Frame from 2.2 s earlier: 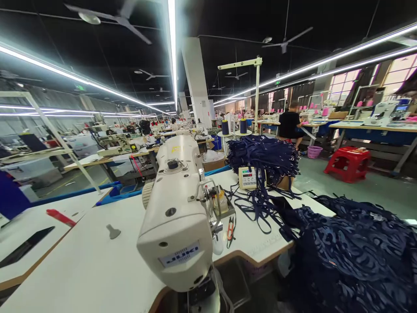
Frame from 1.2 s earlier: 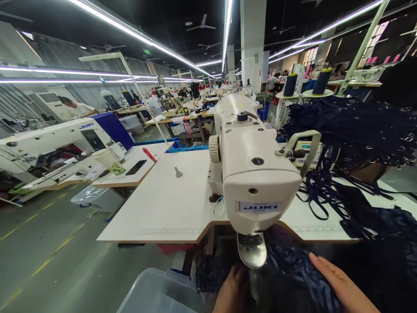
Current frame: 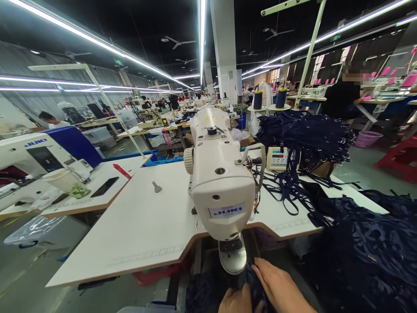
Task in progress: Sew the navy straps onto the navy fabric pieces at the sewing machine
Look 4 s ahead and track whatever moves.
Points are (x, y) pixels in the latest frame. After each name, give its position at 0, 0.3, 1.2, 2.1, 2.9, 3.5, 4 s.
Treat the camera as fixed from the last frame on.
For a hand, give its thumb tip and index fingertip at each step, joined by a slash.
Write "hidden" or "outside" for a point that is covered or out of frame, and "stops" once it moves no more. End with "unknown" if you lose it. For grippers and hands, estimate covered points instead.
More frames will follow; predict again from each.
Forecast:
navy lace garment piece: (242, 290) (238, 291) (239, 266) (240, 263) (239, 265) (233, 265) (232, 267)
right hand: (254, 267)/(251, 273) (246, 294)/(235, 295) (241, 235)/(240, 234) (241, 232)/(241, 233) (240, 234)/(238, 236) (239, 240)/(240, 239) (241, 234)/(241, 233)

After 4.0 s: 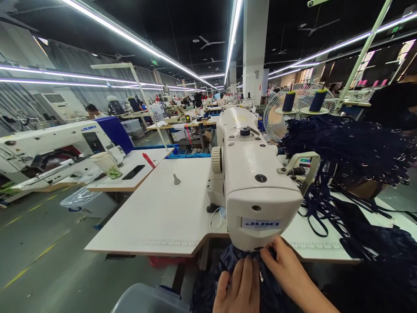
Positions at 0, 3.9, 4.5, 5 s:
navy lace garment piece: (249, 278) (251, 286) (251, 288) (257, 286)
navy strap with metal slider: hidden (265, 267) (266, 256) (272, 285)
left hand: (254, 279)/(255, 263) (244, 279)/(250, 267) (246, 278)/(251, 267) (250, 275)/(258, 270)
right hand: (261, 245)/(260, 244) (274, 270)/(272, 286) (275, 258)/(266, 257) (274, 269)/(274, 293)

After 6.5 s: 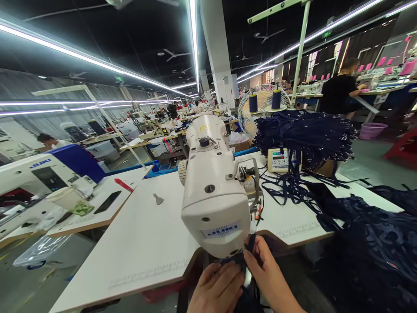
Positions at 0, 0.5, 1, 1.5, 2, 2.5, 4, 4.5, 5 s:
navy lace garment piece: (245, 296) (239, 291) (223, 291) (220, 293) (211, 299) (219, 296) (224, 292) (228, 287) (233, 290)
navy strap with metal slider: (250, 247) (251, 243) hidden hidden hidden hidden (248, 255) hidden hidden
left hand: (236, 286)/(244, 275) (239, 283)/(242, 268) (239, 275)/(241, 262) (240, 274)/(240, 261) (242, 284)/(238, 264) (249, 294)/(241, 265) (243, 284)/(240, 262) (249, 291)/(249, 278) (224, 287)/(225, 275)
right hand: (244, 249)/(242, 245) (237, 235)/(232, 229) (231, 234)/(226, 228) (232, 236)/(227, 225) (227, 236)/(225, 224) (230, 231)/(226, 225) (248, 255)/(250, 263) unknown

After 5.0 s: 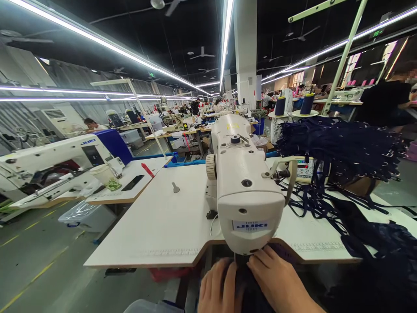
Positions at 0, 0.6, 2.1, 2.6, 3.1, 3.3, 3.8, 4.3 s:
navy lace garment piece: (244, 287) (251, 281) hidden (264, 281) (231, 284) (228, 281) (225, 283) (223, 285)
left hand: (238, 281)/(238, 271) (254, 284)/(253, 264) unknown
right hand: (255, 262)/(250, 271) (261, 250)/(261, 252) unknown

